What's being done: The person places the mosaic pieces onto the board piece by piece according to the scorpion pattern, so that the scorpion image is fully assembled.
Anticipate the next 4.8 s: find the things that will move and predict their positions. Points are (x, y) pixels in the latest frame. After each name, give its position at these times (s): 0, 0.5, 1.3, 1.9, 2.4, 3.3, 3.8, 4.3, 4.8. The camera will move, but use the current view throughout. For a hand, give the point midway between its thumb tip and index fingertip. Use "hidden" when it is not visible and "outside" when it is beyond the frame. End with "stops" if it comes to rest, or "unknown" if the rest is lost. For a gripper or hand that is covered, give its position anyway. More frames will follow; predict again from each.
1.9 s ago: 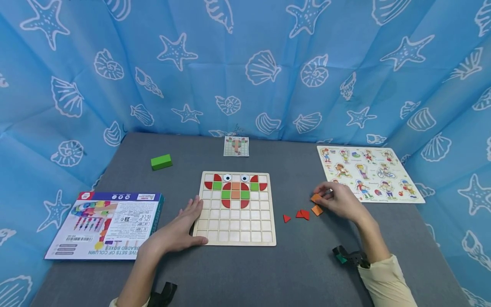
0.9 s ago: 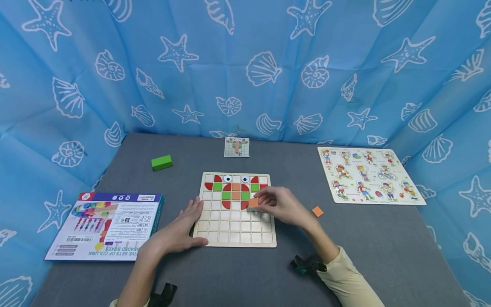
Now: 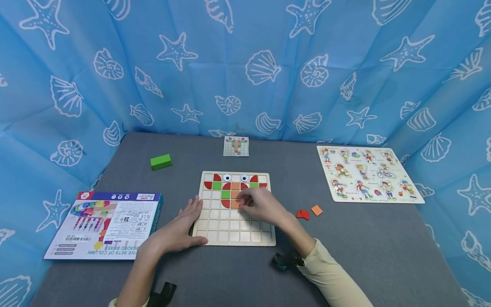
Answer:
orange square tile: (317, 210) (317, 210) (317, 210) (305, 205) (263, 210) (235, 214) stops
right hand: (243, 206) (270, 206) (320, 212) (309, 205) (270, 211) (241, 217) (251, 216) (295, 215) (311, 216)

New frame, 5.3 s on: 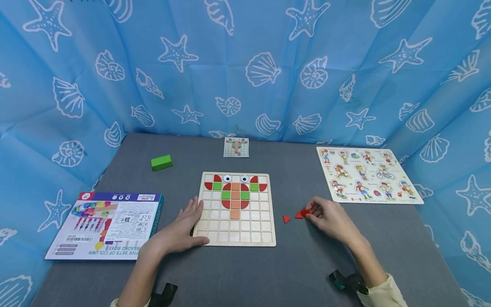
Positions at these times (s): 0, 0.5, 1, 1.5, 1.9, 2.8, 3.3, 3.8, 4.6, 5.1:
red quarter-circle tile: (305, 212) (269, 218) (237, 226) stops
red triangle tile: (286, 219) (286, 219) (286, 219) (286, 219) (286, 219) (286, 218) (271, 219) (245, 226) stops
right hand: (311, 215) (276, 220) (244, 230) (242, 227) (260, 221) (290, 219) (277, 219) (251, 227) (268, 217) (299, 214)

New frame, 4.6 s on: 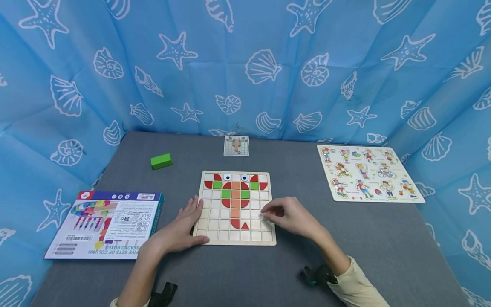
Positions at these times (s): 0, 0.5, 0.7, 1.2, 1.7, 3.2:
red triangle tile: (299, 214) (299, 214) (299, 212) (297, 216) (273, 228) (244, 235)
right hand: (268, 216) (300, 213) (301, 215) (302, 219) (276, 228) (250, 236)

